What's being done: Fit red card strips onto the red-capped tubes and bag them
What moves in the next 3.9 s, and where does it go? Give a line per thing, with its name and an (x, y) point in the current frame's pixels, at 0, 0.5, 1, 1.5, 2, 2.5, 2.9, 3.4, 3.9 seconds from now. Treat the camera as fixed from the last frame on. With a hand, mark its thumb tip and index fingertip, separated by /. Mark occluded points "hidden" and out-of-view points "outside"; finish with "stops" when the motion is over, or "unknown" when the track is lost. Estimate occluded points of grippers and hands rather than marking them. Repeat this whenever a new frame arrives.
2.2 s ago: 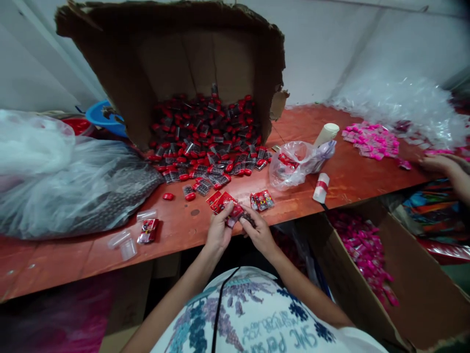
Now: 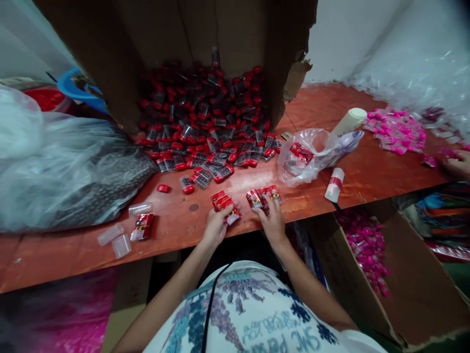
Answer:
stack of small bags with red cards: (224, 204) (205, 199) (194, 195) (206, 192) (213, 190) (219, 192) (222, 191) (231, 193) (236, 194)
red-capped clear tube: (223, 174) (223, 174) (220, 182) (240, 198) (241, 205) (247, 204) (247, 204) (251, 205) (253, 205)
left hand: (236, 205)/(233, 199) (221, 202)/(216, 198) (207, 191)/(203, 191) (219, 188)/(215, 190) (229, 191)/(224, 190) (233, 194)/(226, 190) (237, 196)/(231, 191) (247, 207)/(240, 194) (251, 207)/(245, 195)
right hand: (252, 210)/(257, 198) (229, 203)/(223, 193) (219, 178)/(223, 173) (241, 206)/(241, 191) (247, 211)/(244, 197) (252, 211)/(251, 199) (253, 210)/(249, 199) (253, 210)/(250, 201) (257, 207)/(256, 201)

